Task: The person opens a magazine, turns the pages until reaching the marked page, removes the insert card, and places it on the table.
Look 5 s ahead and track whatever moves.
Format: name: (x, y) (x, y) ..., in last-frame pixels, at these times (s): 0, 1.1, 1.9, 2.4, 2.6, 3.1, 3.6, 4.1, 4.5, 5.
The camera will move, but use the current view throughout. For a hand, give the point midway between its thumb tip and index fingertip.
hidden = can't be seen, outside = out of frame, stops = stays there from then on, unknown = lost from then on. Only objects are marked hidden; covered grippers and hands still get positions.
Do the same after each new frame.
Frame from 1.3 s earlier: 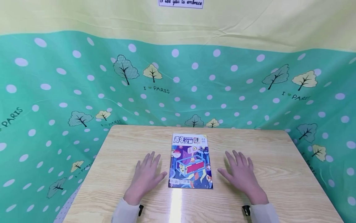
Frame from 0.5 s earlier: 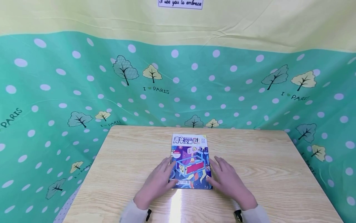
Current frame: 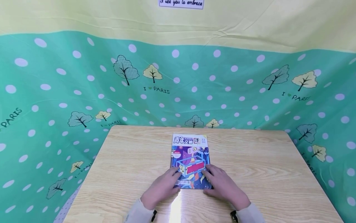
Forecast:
colorful magazine: (190, 160) (190, 160) (189, 159) (187, 159) (187, 159) (179, 159) (173, 159) stops
left hand: (179, 182) (179, 183) (176, 164) (171, 161) (168, 162) (147, 163) (129, 170) (124, 177) stops
right hand: (200, 182) (208, 178) (188, 167) (180, 169) (181, 170) (195, 173) (199, 180) (199, 180) (201, 178) (204, 168)

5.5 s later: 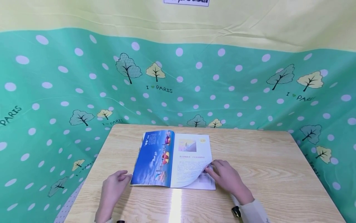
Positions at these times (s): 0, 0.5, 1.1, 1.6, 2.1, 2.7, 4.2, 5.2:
left hand: (126, 175) (145, 166) (174, 166) (178, 169) (177, 169) (147, 166) (126, 178) (125, 172)
right hand: (207, 167) (202, 165) (192, 164) (189, 164) (189, 165) (196, 170) (200, 179) (210, 168)

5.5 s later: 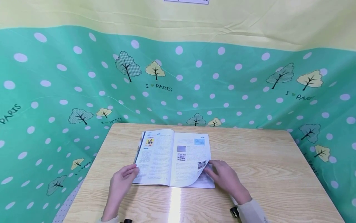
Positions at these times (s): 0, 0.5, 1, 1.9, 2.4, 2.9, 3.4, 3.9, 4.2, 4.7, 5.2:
left hand: (134, 168) (162, 166) (176, 169) (171, 169) (154, 169) (138, 171) (128, 176) (125, 178) (124, 178) (123, 174) (140, 168)
right hand: (205, 167) (195, 163) (188, 165) (189, 165) (196, 169) (199, 177) (200, 180) (201, 180) (201, 180) (204, 175) (205, 166)

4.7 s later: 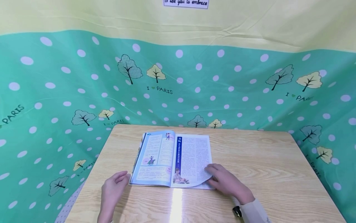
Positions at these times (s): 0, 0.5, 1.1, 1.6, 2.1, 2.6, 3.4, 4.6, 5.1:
left hand: (125, 174) (140, 168) (164, 166) (175, 170) (169, 170) (147, 170) (128, 176) (125, 175) (137, 169)
right hand: (205, 176) (205, 167) (194, 166) (187, 168) (188, 168) (196, 178) (199, 181) (207, 166) (202, 166)

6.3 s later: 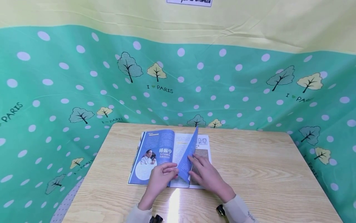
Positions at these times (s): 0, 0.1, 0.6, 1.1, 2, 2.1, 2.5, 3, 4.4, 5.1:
left hand: (176, 169) (176, 169) (158, 169) (136, 170) (127, 175) (127, 175) (125, 174) (133, 170) (173, 169) (154, 167)
right hand: (186, 165) (186, 165) (192, 171) (195, 179) (197, 178) (198, 177) (203, 170) (206, 164) (184, 166) (190, 166)

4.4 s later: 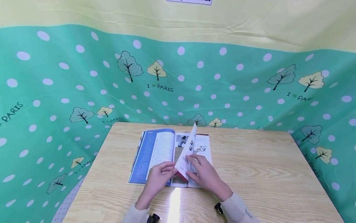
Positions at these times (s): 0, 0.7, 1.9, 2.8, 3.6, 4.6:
left hand: (174, 168) (154, 166) (127, 174) (126, 174) (136, 168) (169, 170)
right hand: (184, 165) (190, 165) (196, 178) (202, 170) (205, 166) (188, 165)

